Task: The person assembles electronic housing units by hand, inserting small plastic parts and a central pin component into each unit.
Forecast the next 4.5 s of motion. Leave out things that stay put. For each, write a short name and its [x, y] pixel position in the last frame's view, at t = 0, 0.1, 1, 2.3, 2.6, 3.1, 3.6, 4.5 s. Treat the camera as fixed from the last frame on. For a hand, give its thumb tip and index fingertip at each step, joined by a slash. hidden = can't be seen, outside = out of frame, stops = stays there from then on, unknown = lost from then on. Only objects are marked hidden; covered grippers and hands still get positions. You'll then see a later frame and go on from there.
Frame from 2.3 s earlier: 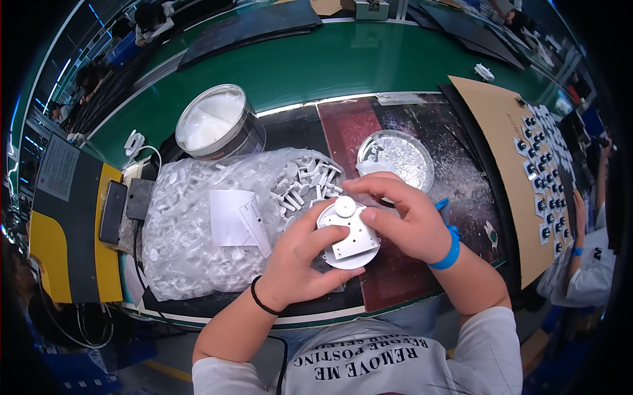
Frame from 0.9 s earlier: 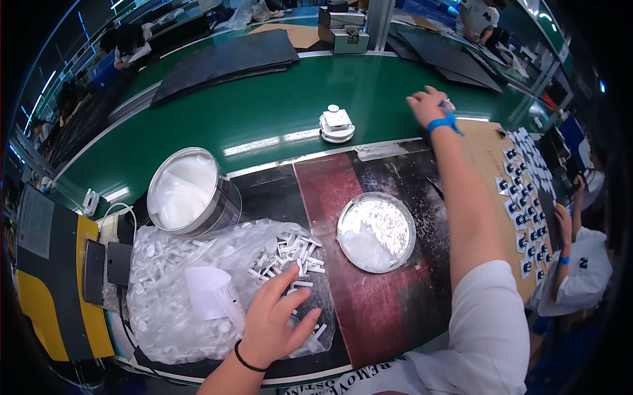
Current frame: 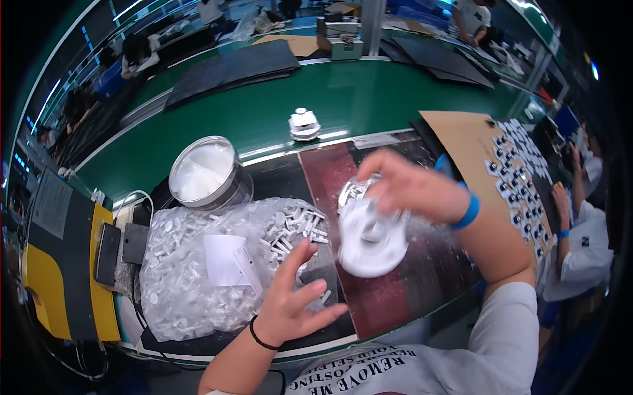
round white plastic housing: [373, 237] [368, 302] [398, 313] [336, 275] [338, 278] [337, 275] [279, 265] [317, 257]
square motor plate: hidden hidden [525, 238] [346, 271] [346, 275] [343, 274] [287, 254] [305, 252]
left hand: [342, 307]/[330, 278] [355, 332]/[358, 303] [346, 324]/[351, 293] [350, 300]/[335, 259] [347, 301]/[326, 264] [349, 302]/[350, 268] [318, 288]/[281, 249] [323, 282]/[300, 248]
right hand: [376, 202]/[357, 179] [357, 275]/[342, 252] [509, 253]/[518, 240] [348, 271]/[344, 249] [347, 274]/[350, 253] [347, 271]/[352, 248] [343, 270]/[336, 263] [340, 285]/[338, 274]

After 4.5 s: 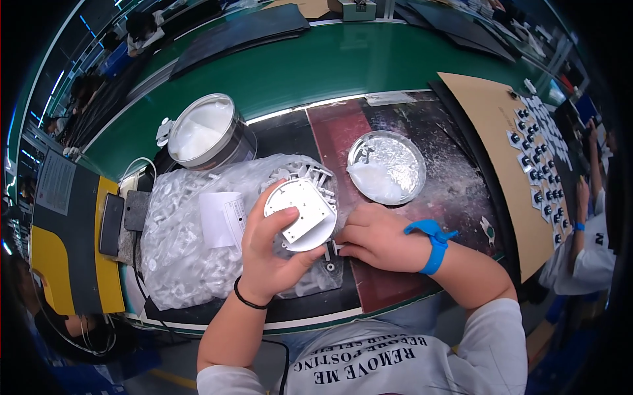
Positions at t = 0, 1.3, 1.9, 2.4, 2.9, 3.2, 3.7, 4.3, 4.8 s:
round white plastic housing: [301, 215] [300, 216] [301, 216] [302, 217] [302, 217] [315, 221] [349, 246] [342, 243] [341, 243]
square motor plate: [302, 214] [301, 216] [302, 217] [303, 217] [304, 217] [319, 221] [352, 248] [346, 244] [345, 244]
white plastic gear pin: [336, 247] [395, 175] [395, 175] [393, 172] [398, 166] [391, 159] [361, 197] [387, 157] [397, 160]
right hand: [344, 253]/[341, 241] [399, 176]/[401, 175] [399, 177]/[401, 173] [398, 174]/[400, 172] [402, 167]/[401, 165] [396, 165]/[390, 163] [361, 213]/[344, 198] [394, 168]/[392, 154] [404, 164]/[403, 158]

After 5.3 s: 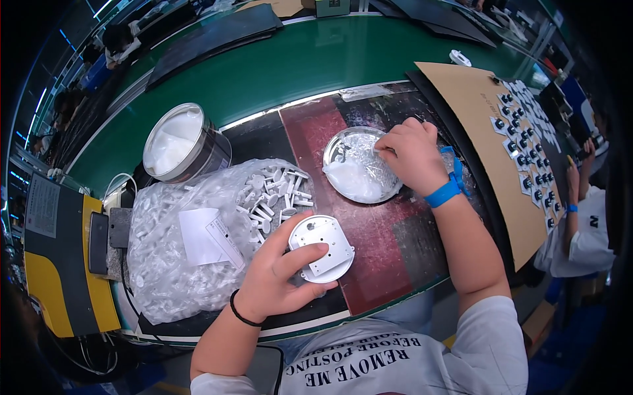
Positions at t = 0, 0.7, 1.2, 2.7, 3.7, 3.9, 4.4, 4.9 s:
round white plastic housing: [321, 249] [324, 249] [328, 252] hidden [305, 245] [300, 243] [263, 76] [242, 92]
round white plastic housing: [460, 58] [460, 58] [460, 58] [460, 58] [460, 58] [460, 58] [460, 58] [350, 54]
square motor plate: [325, 250] [328, 250] [331, 253] hidden [308, 249] [304, 248] [258, 71] [240, 84]
white plastic gear pin: [378, 149] [355, 169] [328, 208] [328, 221] [298, 220] [290, 228] [251, 62] [233, 77]
right hand: [385, 153]/[383, 149] [368, 178]/[351, 167] [336, 216]/[321, 203] [337, 224]/[329, 213] [335, 237]/[328, 185] [330, 244]/[316, 195] [298, 75]/[311, 71] [353, 64]/[364, 54]

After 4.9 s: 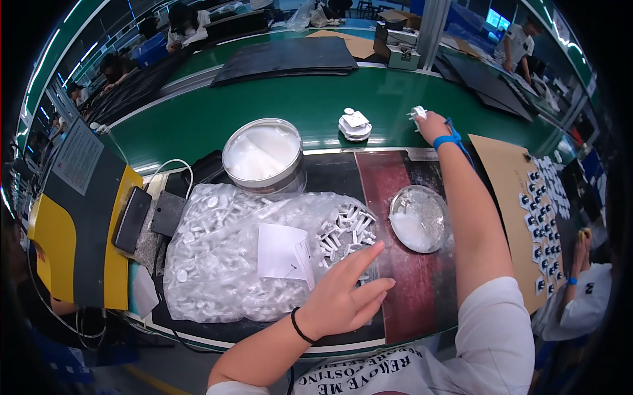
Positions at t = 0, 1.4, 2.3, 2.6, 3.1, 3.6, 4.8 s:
round white plastic housing: [417, 116] [420, 314] [384, 282] [382, 281] [381, 279] [378, 279] [372, 278]
square motor plate: hidden [535, 281] [383, 250] [385, 269] [381, 275] [378, 277] [371, 278]
left hand: [379, 295]/[388, 283] [371, 326]/[388, 297] [375, 291]/[358, 246] [376, 303]/[372, 248] [378, 303]/[374, 250] [378, 302]/[377, 257] [377, 313]/[379, 283]
right hand: [413, 122]/[422, 114] [524, 284]/[535, 276] [396, 244]/[384, 226] [391, 258]/[381, 243] [384, 266]/[382, 253] [380, 265]/[382, 251] [348, 284]/[344, 269]

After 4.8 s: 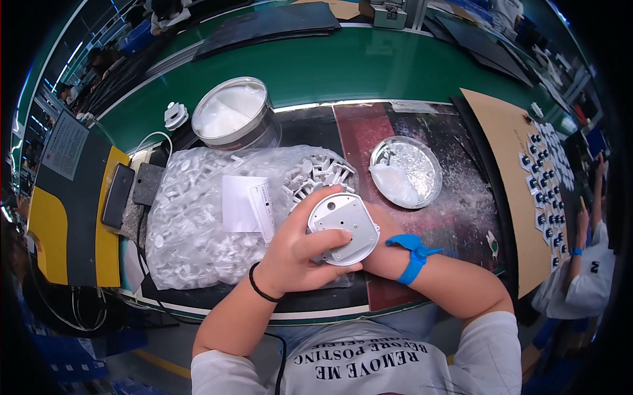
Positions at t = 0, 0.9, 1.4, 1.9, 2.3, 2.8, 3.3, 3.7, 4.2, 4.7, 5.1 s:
round white plastic housing: [343, 229] [319, 206] [325, 208] [329, 209] [331, 210] [331, 210] [343, 217] [366, 240] stops
square motor plate: [346, 231] [321, 206] [328, 208] [331, 209] [334, 210] [334, 211] [348, 218] [371, 242] stops
white plastic gear pin: hidden hidden hidden [417, 178] [413, 182] [411, 187] [414, 171] [367, 192] [367, 200] stops
left hand: [357, 273]/[351, 234] [341, 246]/[312, 204] [343, 249]/[315, 205] [342, 252]/[316, 209] [340, 252]/[317, 210] [340, 252]/[317, 209] [348, 261]/[332, 218] [364, 278]/[366, 245] stops
right hand: [329, 243]/[326, 226] [352, 223]/[341, 210] [344, 225]/[338, 211] [426, 184]/[425, 174] [422, 187]/[422, 179] [421, 192]/[421, 185] [418, 173]/[412, 168] [373, 205]/[357, 192] [367, 214]/[357, 199] stops

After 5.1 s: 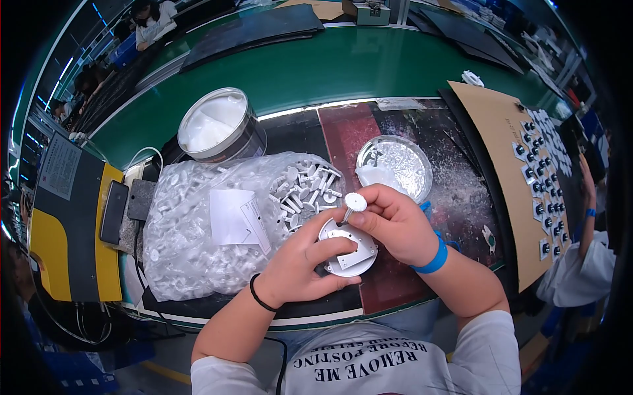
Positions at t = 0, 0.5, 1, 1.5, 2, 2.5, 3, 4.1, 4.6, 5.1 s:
round white plastic housing: [348, 246] [342, 240] [350, 152] [351, 70] stops
round white plastic housing: [473, 79] [473, 79] [473, 79] [473, 79] [370, 55] [368, 282] [356, 273] [340, 245] [339, 236] [320, 232]
square motor plate: [352, 248] [347, 240] [350, 152] [352, 64] stops
square motor plate: hidden hidden hidden hidden hidden [562, 253] [547, 248] [340, 267] [336, 238] [320, 236]
white plastic gear pin: [355, 203] [337, 213] [344, 135] [347, 55] stops
left hand: [352, 284]/[353, 246] [350, 276]/[349, 241] [338, 251]/[310, 223] [339, 259]/[337, 237] [341, 260]/[344, 234] [358, 321]/[380, 290] [348, 308]/[359, 270] [354, 271]/[320, 213] [355, 266]/[344, 223] [335, 270]/[310, 222]
right hand: [355, 217]/[342, 204] [367, 211]/[350, 199] [366, 156]/[368, 122] [381, 66]/[390, 66] [394, 62]/[387, 58] [380, 264]/[366, 242] [526, 259]/[540, 247] [347, 242]/[350, 215] [350, 240]/[356, 213] [373, 215]/[378, 198]

